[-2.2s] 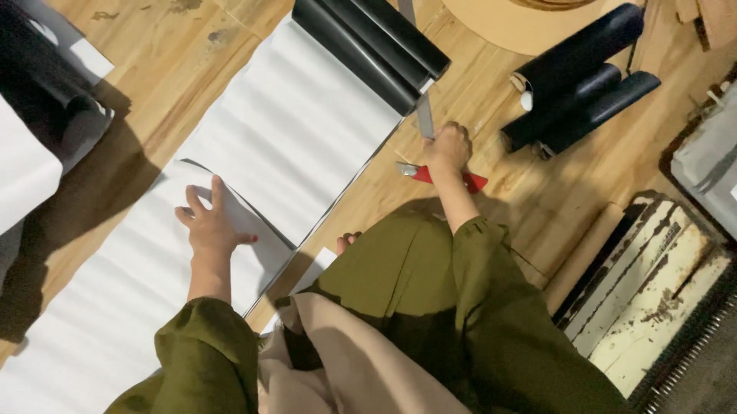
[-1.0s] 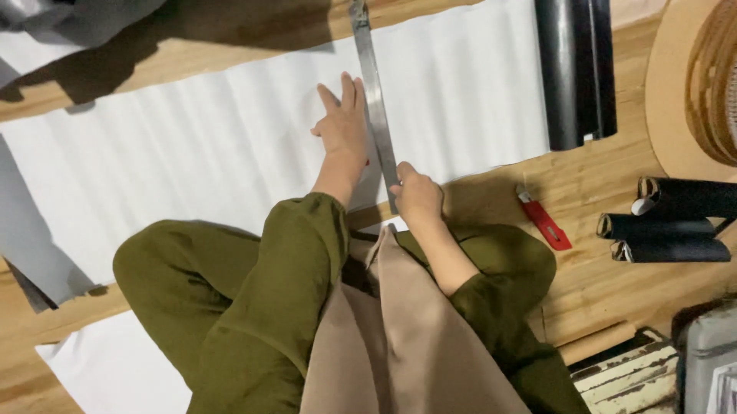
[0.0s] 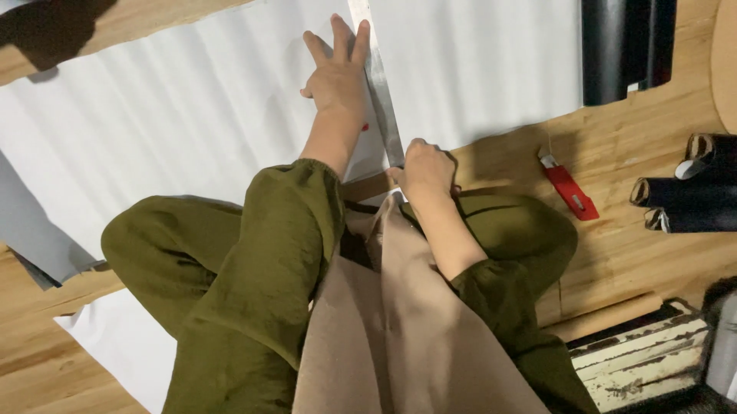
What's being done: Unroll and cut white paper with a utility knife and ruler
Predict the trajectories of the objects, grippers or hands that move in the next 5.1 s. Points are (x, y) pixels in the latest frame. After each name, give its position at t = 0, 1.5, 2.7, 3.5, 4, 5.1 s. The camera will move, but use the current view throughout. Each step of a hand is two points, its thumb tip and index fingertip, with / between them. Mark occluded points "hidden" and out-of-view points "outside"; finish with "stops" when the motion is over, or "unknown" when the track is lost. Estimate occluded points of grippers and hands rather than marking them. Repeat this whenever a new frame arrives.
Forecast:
red utility knife: (567, 187) (567, 187) (564, 186) (384, 33) (371, 13) (400, 134)
left hand: (329, 108)/(361, 22) (387, 121)/(364, 22) (384, 122)/(363, 19) (378, 119)/(357, 16) (360, 96)/(357, 15) (352, 88)/(357, 12)
right hand: (387, 172)/(417, 159) (391, 177)/(417, 161) (571, 217)/(565, 210) (396, 74)/(385, 17) (382, 51)/outside (407, 173)/(401, 132)

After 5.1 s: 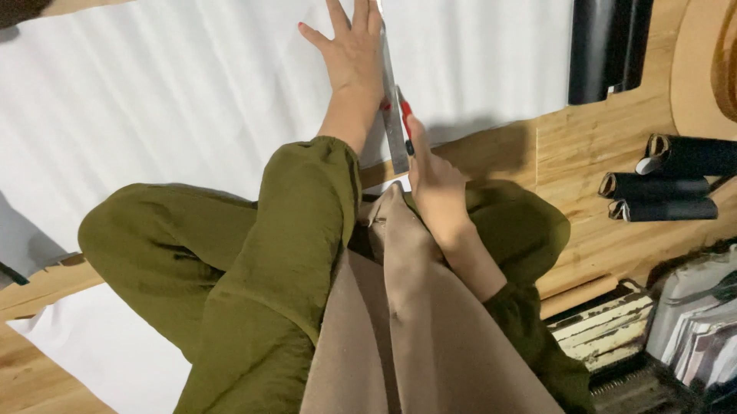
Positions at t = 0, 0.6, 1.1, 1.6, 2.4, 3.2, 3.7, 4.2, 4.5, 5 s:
steel ruler: (386, 69) (386, 64) (383, 61) (378, 52) (381, 59) (389, 71) (382, 60) (382, 65) (385, 70) (385, 63)
red utility knife: (407, 123) (420, 178) (454, 150) (406, 5) outside (425, 180) (394, 11) outside (408, 131) (423, 181)
left hand: (358, 73)/outside (370, 98)/outside (358, 79)/outside (365, 80)/outside (382, 103)/outside (388, 109)/outside (384, 108)/outside (379, 106)/outside (357, 84)/outside (360, 88)/outside
right hand: (415, 163)/(412, 121) (431, 215)/(421, 174) (457, 179)/(455, 132) (417, 50)/(413, 20) (400, 37)/outside (440, 217)/(424, 174) (406, 56)/outside (401, 35)/outside (428, 167)/(412, 125) (432, 212)/(424, 173)

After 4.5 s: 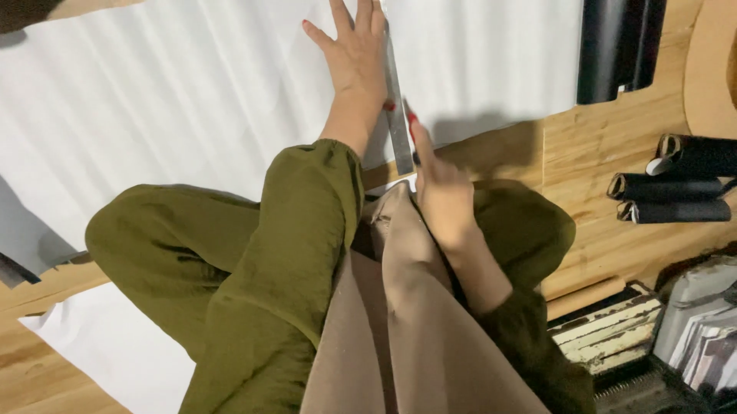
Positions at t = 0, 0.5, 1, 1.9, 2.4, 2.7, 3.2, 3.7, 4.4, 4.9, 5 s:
steel ruler: (390, 69) (391, 62) (384, 62) (389, 74) (388, 63) (388, 64) (384, 63) (388, 65) (389, 61) (381, 53) (380, 52)
red utility knife: (413, 131) (427, 181) (395, 13) (405, 81) (426, 185) (420, 105) outside (404, 75) (423, 154) outside outside
left hand: (363, 82)/outside (365, 87)/outside (383, 101)/outside (373, 89)/outside (367, 86)/outside (373, 89)/outside (366, 74)/outside (378, 93)/outside (365, 86)/outside (365, 78)/outside (371, 87)/outside
right hand: (434, 167)/(418, 125) (437, 213)/(429, 173) (411, 55)/outside (415, 112)/(407, 64) (442, 221)/(425, 181) (429, 137)/(425, 90) (406, 31)/outside (427, 109)/(407, 59) (437, 186)/(430, 139) (405, 28)/outside (403, 25)/outside

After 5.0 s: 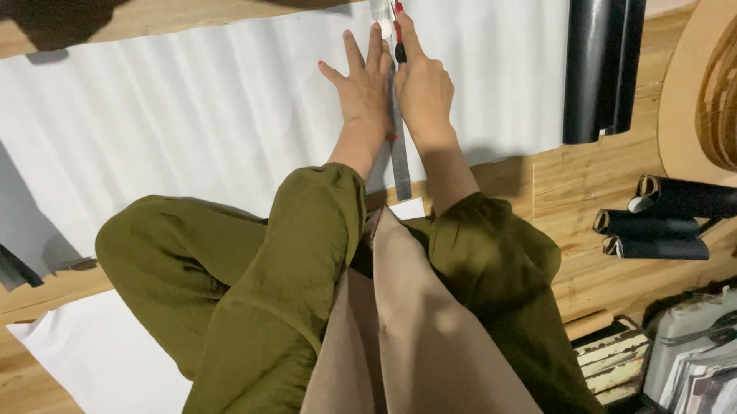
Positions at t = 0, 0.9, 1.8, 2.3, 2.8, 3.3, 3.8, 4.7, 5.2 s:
steel ruler: (391, 92) (405, 89) (417, 100) (417, 98) (417, 99) (415, 99) (417, 104) (419, 103) (412, 97)
red utility knife: (398, 32) (431, 196) (617, 69) (661, 99) (692, 104) (676, 103) (647, 99) (637, 84) (493, 72)
left hand: (381, 122)/(385, 43) (405, 142)/(398, 46) (419, 150)/(408, 55) (422, 147)/(407, 46) (421, 146)/(408, 45) (418, 147)/(404, 48) (418, 148)/(410, 56) (424, 147)/(408, 48) (417, 147)/(404, 51)
right hand: (414, 71)/(404, 13) (446, 236)/(434, 192) (641, 77)/(608, 41) (665, 79)/(645, 75) (694, 80)/(675, 83) (706, 82)/(668, 77) (693, 86)/(650, 73) (674, 73)/(658, 43) (479, 94)/(510, 50)

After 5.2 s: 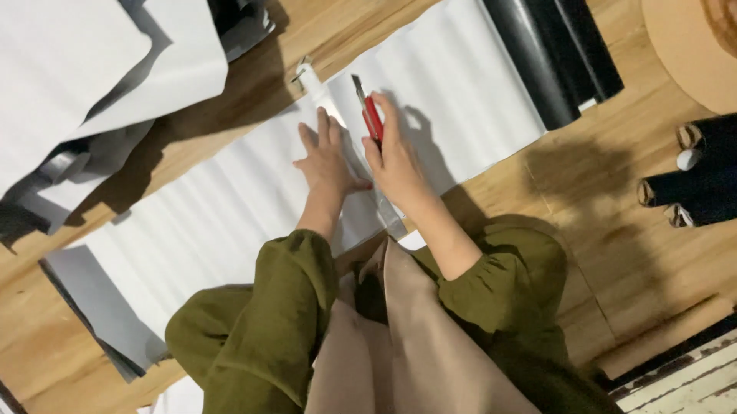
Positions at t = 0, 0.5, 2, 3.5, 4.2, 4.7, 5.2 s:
red utility knife: (371, 117) (330, 124) (392, 239) (390, 233) (320, 109) (373, 209) (345, 160)
left hand: (373, 188)/(330, 118) (336, 162)/(325, 118) (332, 169)/(320, 114) (337, 169)/(322, 113) (343, 174)/(318, 116) (330, 171)/(321, 116) (334, 167)/(322, 117)
right hand: (369, 138)/(375, 95) (333, 136)/(329, 102) (399, 257)/(392, 226) (397, 252)/(388, 218) (322, 115)/(312, 90) (380, 220)/(367, 192) (353, 173)/(333, 140)

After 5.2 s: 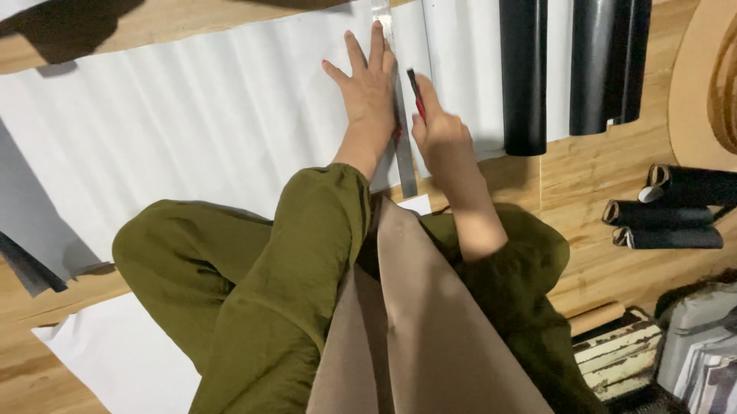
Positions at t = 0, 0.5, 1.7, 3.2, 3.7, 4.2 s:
red utility knife: (419, 103) (401, 42) (400, 40) (408, 52) (431, 165) (406, 41)
left hand: (374, 105)/(384, 42) (377, 104)/(385, 41) (380, 104)/(385, 37) (397, 126)/(386, 38) (384, 130)/(386, 45) (378, 101)/(388, 43)
right hand: (421, 121)/(416, 76) (407, 56)/(398, 18) (402, 52)/(400, 9) (404, 57)/(409, 21) (431, 182)/(432, 147) (405, 56)/(409, 16)

